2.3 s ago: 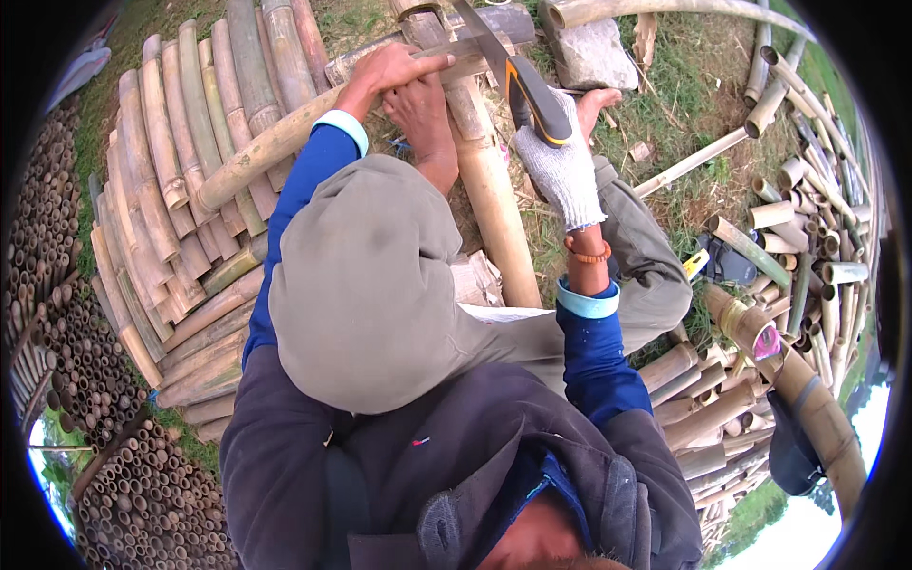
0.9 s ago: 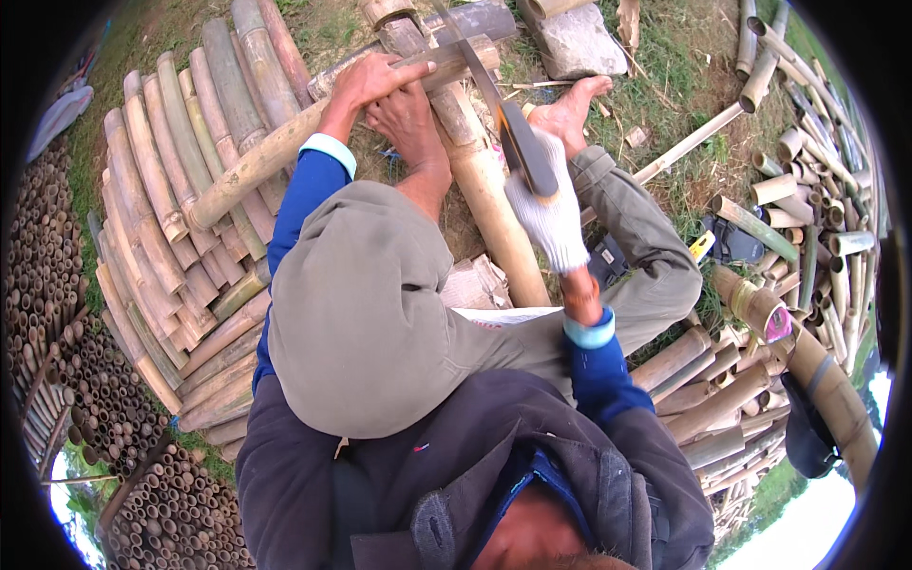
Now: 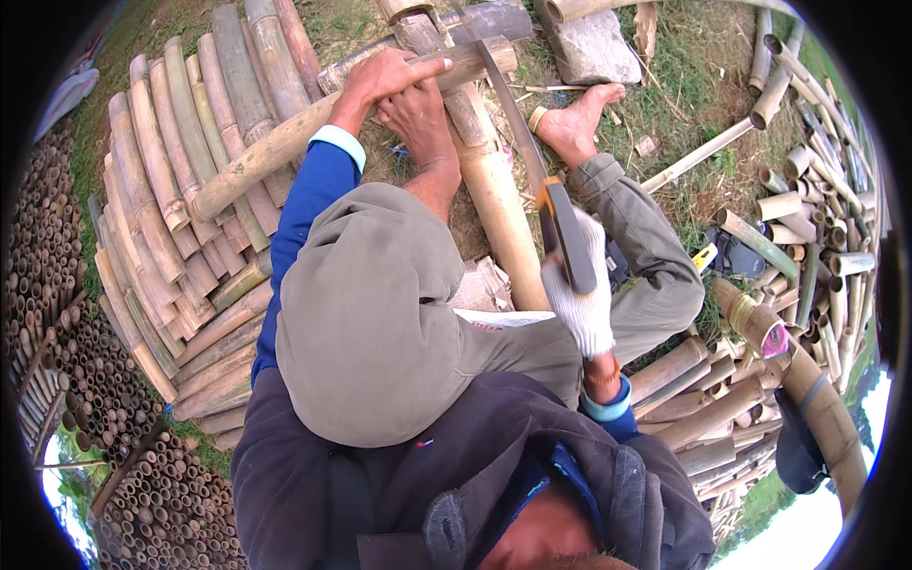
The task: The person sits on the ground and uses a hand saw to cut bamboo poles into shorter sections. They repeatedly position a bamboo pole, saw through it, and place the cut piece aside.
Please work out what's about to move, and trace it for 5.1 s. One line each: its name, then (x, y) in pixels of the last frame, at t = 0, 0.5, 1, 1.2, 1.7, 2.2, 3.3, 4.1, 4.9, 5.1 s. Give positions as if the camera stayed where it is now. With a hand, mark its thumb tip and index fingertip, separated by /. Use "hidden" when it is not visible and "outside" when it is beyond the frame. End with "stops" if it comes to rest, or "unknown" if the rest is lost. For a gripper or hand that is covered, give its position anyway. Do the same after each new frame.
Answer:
hand saw with black and orange handle: (549, 185) (535, 146) (524, 119) (521, 130) (524, 160) (538, 186) (555, 180) (534, 158) (514, 82) (558, 237)
left hand: (442, 67)/(415, 69) (451, 64)/(421, 70) (454, 66)/(425, 72) (450, 70)/(420, 74) (441, 58)/(416, 69) (445, 67)/(420, 74) (462, 64)/(431, 73) (456, 66)/(424, 79) (453, 67)/(425, 84) (436, 65)/(410, 80)
right hand: (545, 251)/(564, 204) (535, 212)/(551, 166) (520, 189)/(538, 144) (515, 203)/(537, 155) (520, 236)/(541, 188) (537, 254)/(553, 208) (554, 236)/(563, 202) (543, 228)/(551, 196) (523, 183)/(535, 150) (558, 306)/(571, 258)

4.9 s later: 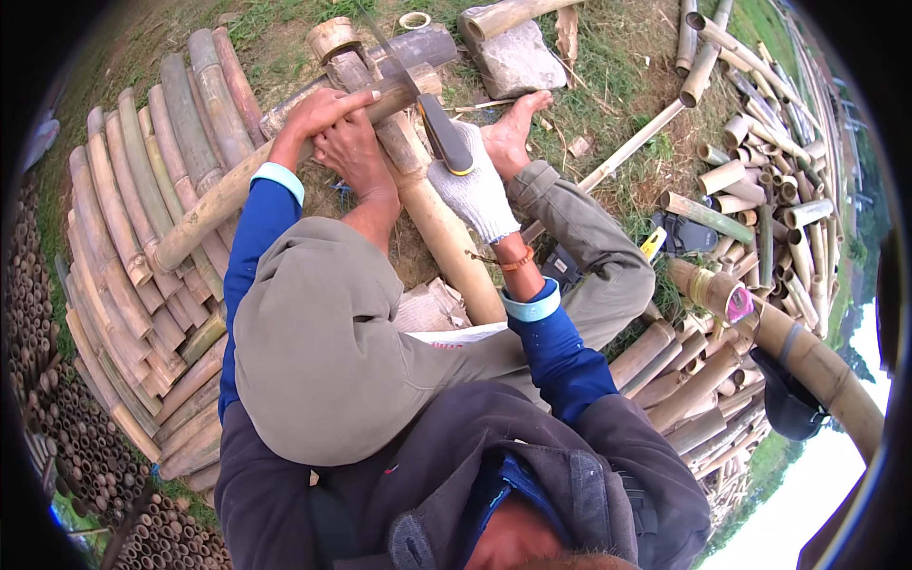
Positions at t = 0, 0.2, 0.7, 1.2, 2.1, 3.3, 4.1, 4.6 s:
hand saw with black and orange handle: (423, 100) (489, 236) (480, 227) (477, 213) (493, 231) (429, 112) (481, 190) (421, 106)
left hand: (369, 97)/(346, 119) (354, 98)/(333, 118) (354, 94)/(336, 114) (358, 95)/(344, 114) (355, 97)/(336, 120) (365, 92)/(355, 120) (362, 98)/(347, 120) (328, 110)/(320, 96)
right hand: (448, 194)/(453, 159) (503, 302)/(505, 253) (495, 298)/(499, 245) (492, 279)/(495, 229) (503, 279)/(505, 233) (444, 172)/(448, 138) (503, 250)/(499, 204) (431, 164)/(439, 129)

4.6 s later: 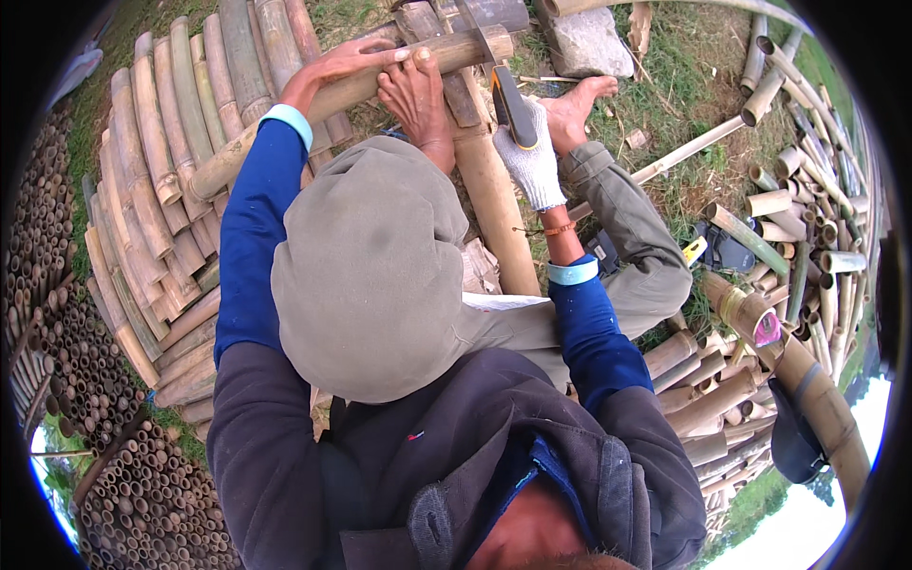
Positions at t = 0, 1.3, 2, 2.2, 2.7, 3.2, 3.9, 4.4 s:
hand saw with black and orange handle: (497, 71) (492, 28) (507, 31) (497, 2) (610, 18) (538, 125) (519, 120) (508, 53)
left hand: (401, 56)/(393, 44) (377, 90)/(374, 60) (378, 77)/(383, 53) (371, 81)/(374, 55) (376, 93)/(356, 52) (372, 93)/(378, 58) (454, 67)/(459, 27) (460, 69)/(469, 29)
right hand: (497, 131)/(512, 98) (495, 81)/(512, 48) (491, 6)/outside (483, 24)/outside outside (534, 198)/(558, 149) (515, 196)/(537, 137) (502, 118)/(528, 72)

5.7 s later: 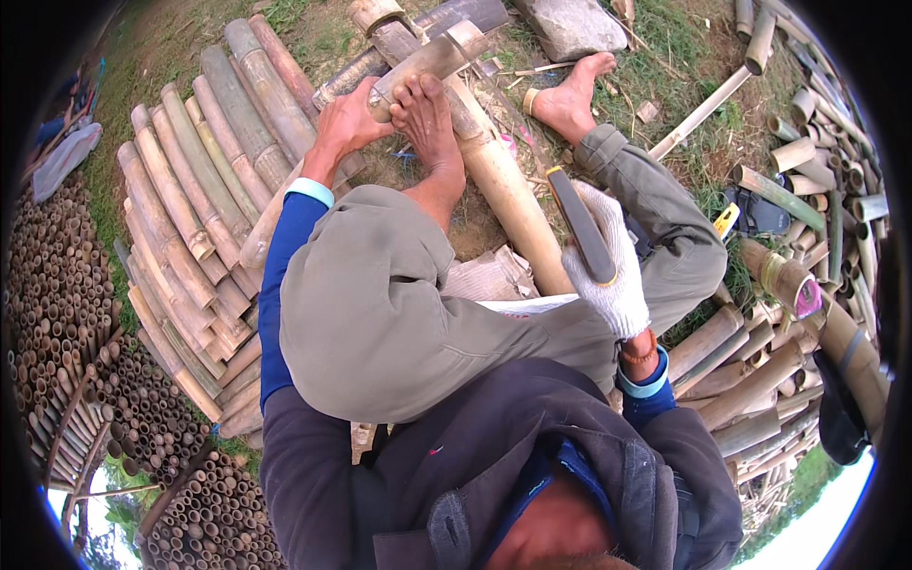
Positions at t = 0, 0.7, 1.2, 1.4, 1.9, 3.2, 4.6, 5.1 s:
hand saw with black and orange handle: (551, 171) (492, 79) (497, 89) (556, 192) (553, 181) (550, 181) (482, 92) (538, 191)
right hand: (569, 245)/(576, 186) (515, 141)/(519, 100) (517, 155)/(518, 104) (565, 244)/(569, 188) (559, 237)/(564, 182) (570, 250)/(572, 194) (498, 156)/(511, 108) (546, 268)/(566, 207)

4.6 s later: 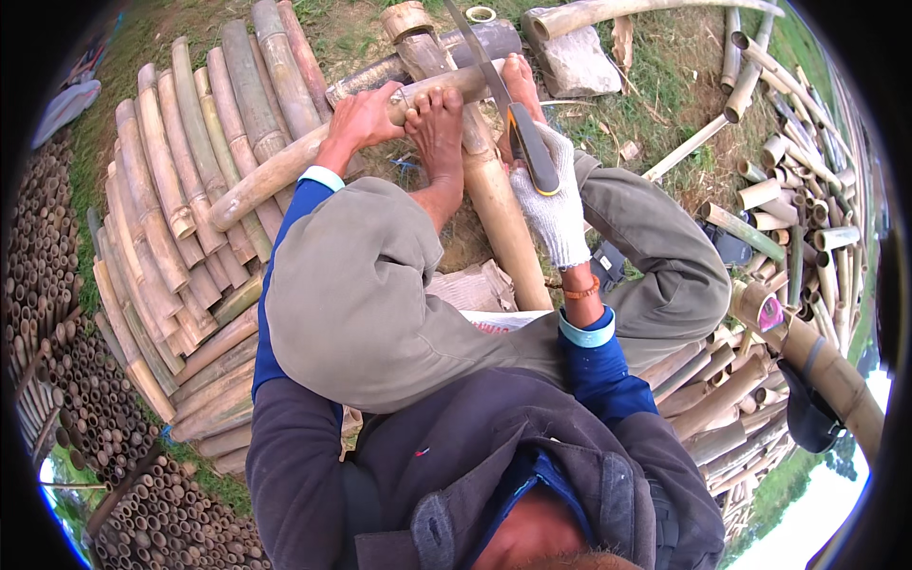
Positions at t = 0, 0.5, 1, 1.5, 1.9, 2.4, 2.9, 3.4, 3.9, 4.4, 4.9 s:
hand saw with black and orange handle: (510, 108) (547, 201) (527, 138) (527, 148) (541, 154) (540, 149) (536, 152) (520, 137) (508, 114) (511, 119) (500, 95)
left hand: (403, 129)/(396, 84) (398, 128)/(399, 85) (395, 126)/(399, 81) (399, 122)/(400, 78) (386, 108)/(396, 79) (388, 120)/(396, 89) (459, 99)/(455, 56) (464, 100)/(462, 61) (459, 95)/(456, 54) (463, 99)/(440, 67) (465, 96)/(442, 57)
right hand: (514, 167)/(533, 127) (547, 272)/(571, 218) (534, 209)/(550, 163) (529, 213)/(547, 168) (541, 232)/(575, 180) (546, 219)/(569, 175) (545, 219)/(561, 175) (523, 210)/(541, 158) (509, 179)/(528, 129) (512, 183)/(530, 138) (506, 163)/(524, 123)

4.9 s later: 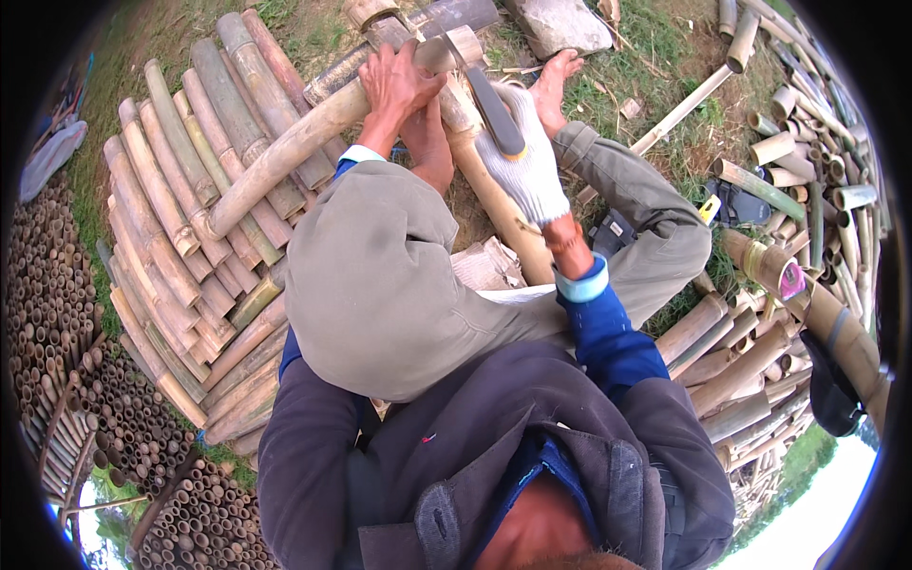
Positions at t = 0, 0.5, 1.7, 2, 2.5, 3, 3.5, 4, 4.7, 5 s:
hand saw with black and orange handle: (469, 71) (479, 88) (537, 190) (501, 116) (495, 116) (498, 122) (494, 112) (507, 130) (528, 174) (492, 109)
right hand: (486, 141)/(499, 97) (495, 156)/(510, 111) (532, 240)/(547, 191) (513, 184)/(524, 138) (499, 182)/(516, 133) (508, 188)/(522, 139) (502, 176)/(516, 128) (513, 199)/(525, 150) (525, 223)/(539, 174) (504, 178)/(516, 130)

